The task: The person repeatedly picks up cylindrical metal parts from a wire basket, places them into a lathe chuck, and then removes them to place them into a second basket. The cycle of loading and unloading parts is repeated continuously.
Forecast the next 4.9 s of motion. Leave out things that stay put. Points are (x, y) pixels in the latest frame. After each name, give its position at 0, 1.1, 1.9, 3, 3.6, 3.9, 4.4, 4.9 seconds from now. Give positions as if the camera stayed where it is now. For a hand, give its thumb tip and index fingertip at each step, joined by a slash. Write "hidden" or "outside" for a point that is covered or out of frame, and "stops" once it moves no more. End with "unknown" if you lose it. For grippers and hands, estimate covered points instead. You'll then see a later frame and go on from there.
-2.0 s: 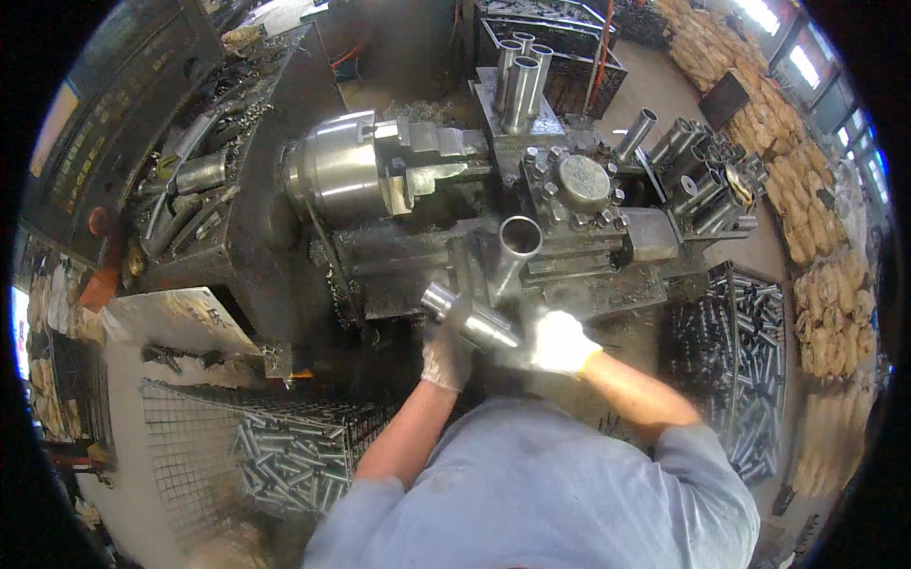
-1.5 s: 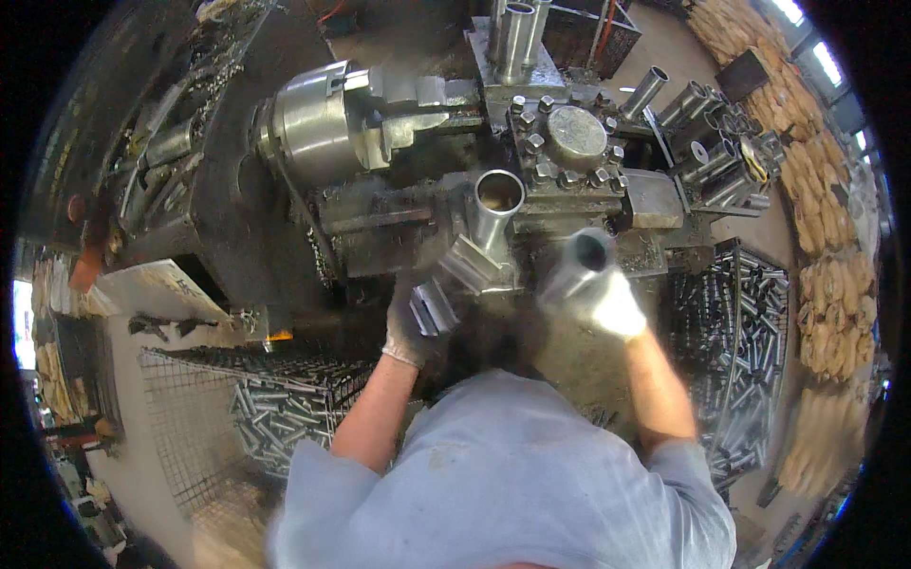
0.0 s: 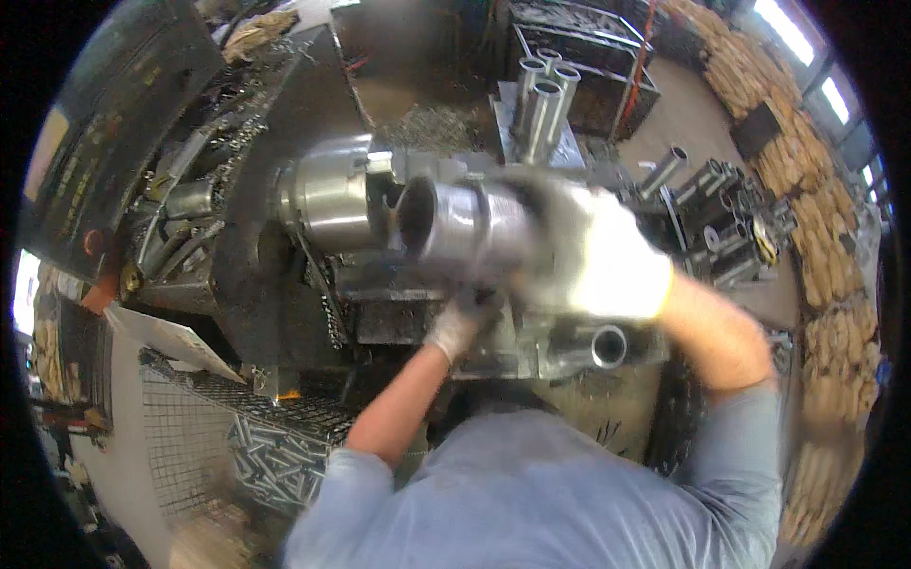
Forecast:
flared steel tube: (589, 349) (589, 349) (589, 349) outside outside outside stops
flared steel tube: (467, 223) (486, 181) (483, 190) hidden hidden hidden hidden hidden
left hand: (493, 288)/(484, 271) (270, 405)/(278, 399) (158, 225)/(129, 210) outside outside outside unknown
right hand: (520, 275)/(512, 196) (501, 194)/(496, 162) (662, 363)/(663, 342) outside outside outside outside outside

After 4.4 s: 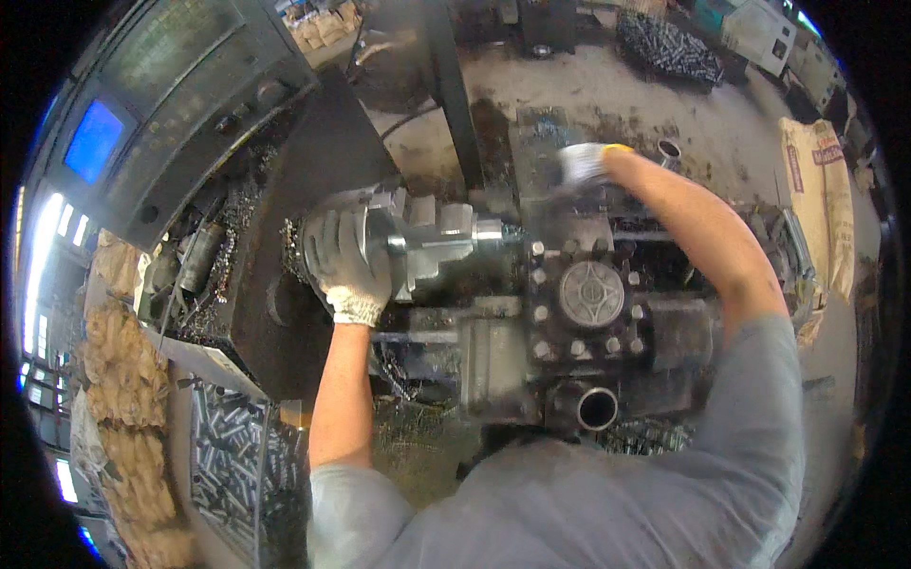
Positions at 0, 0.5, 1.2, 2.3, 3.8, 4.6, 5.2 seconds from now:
flared steel tube: (585, 407) (585, 407) (585, 407) (585, 407) (510, 216) (486, 221) (486, 221)
flared steel tube: (490, 229) (480, 224) (528, 181) (695, 505) hidden hidden hidden
steel half sleeve: hidden hidden (513, 177) (459, 419) hidden hidden hidden
steel half sleeve: hidden hidden (524, 161) (512, 385) hidden hidden hidden
left hand: (379, 250)/(345, 212) (381, 250)/(348, 216) (396, 249)/(359, 213) (439, 377)/(472, 384) (370, 406)/(378, 398) (304, 422)/(310, 419) (267, 145)/(231, 110)
right hand: (546, 215)/(558, 200) (500, 237)/(508, 210) (583, 215)/(595, 178) (690, 494)/(713, 473) (540, 231)/(532, 200) (519, 209)/(516, 175) (543, 420)/(538, 400)

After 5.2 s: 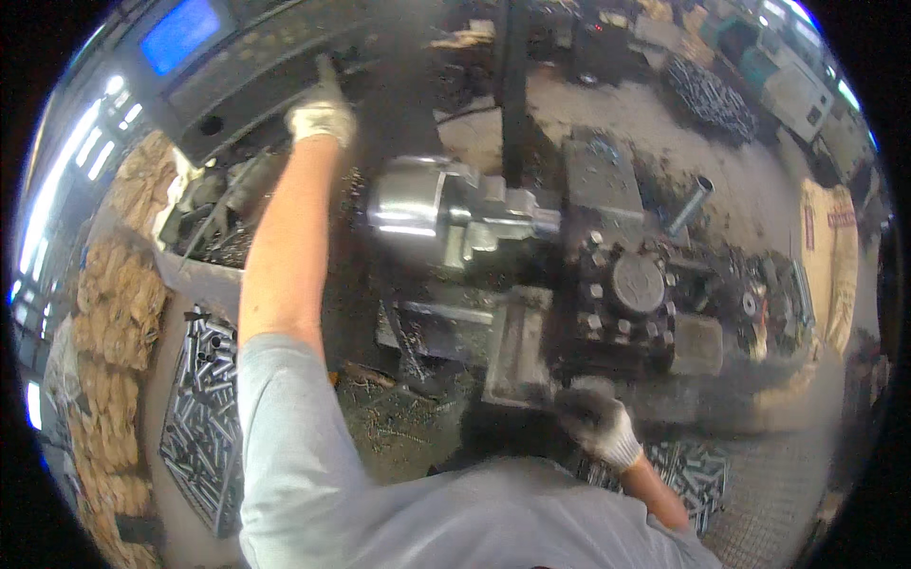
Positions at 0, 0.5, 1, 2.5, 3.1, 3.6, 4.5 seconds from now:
flared steel tube: hidden hidden hidden (196, 458) (177, 462) outside hidden
flared steel tube: hidden hidden hidden hidden (235, 379) outside outside
left hand: (350, 100)/(322, 56) (378, 523)/(377, 524) outside (217, 467)/(212, 476) (199, 471)/(211, 471) outside outside
right hand: (564, 418)/(562, 398) (446, 467)/(439, 457) (368, 565)/(365, 557) (246, 382)/(245, 380) (233, 388)/(236, 382) outside unknown

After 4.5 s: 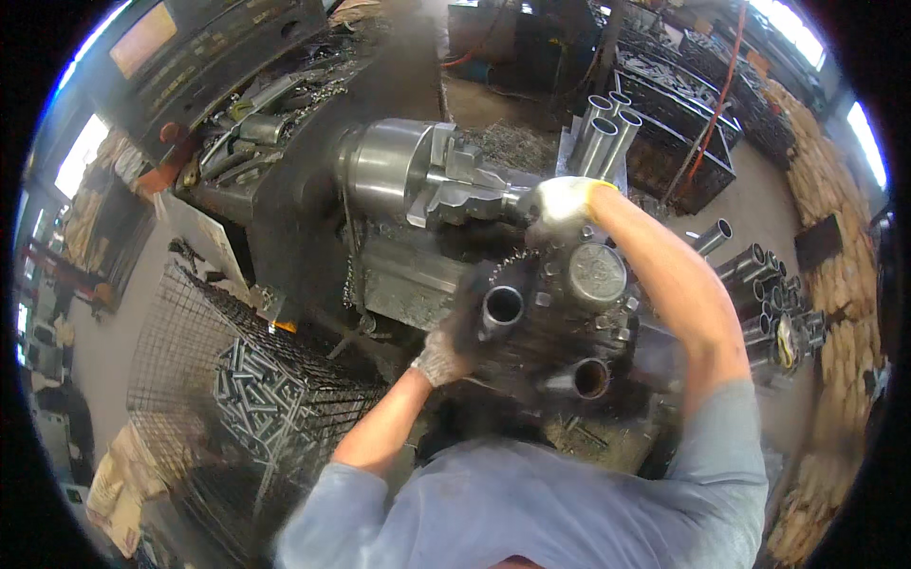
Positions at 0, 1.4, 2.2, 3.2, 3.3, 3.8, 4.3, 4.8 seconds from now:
flared steel tube: (521, 201) (543, 204) (457, 333) (363, 361) (360, 352) (390, 335) (511, 160) (513, 194)
steel half sleeve: hidden hidden (449, 352) (336, 360) (341, 348) (422, 265) (524, 168) hidden
steel half sleeve: hidden hidden (484, 331) (461, 336) (461, 336) (427, 322) (526, 155) hidden
left hand: (492, 335)/(485, 294) (426, 174)/(429, 141) (442, 329)/(457, 325) (323, 314)/(362, 318) (323, 299)/(371, 308) (346, 286)/(394, 281) (346, 310)/(354, 298) (261, 340)/(278, 343)
right hand: (539, 252)/(540, 234) (582, 223)/(594, 204) (457, 396)/(467, 379) (541, 399)/(559, 384) (513, 405)/(524, 388) (423, 338)/(440, 332) (560, 179)/(546, 140) (521, 222)/(522, 191)

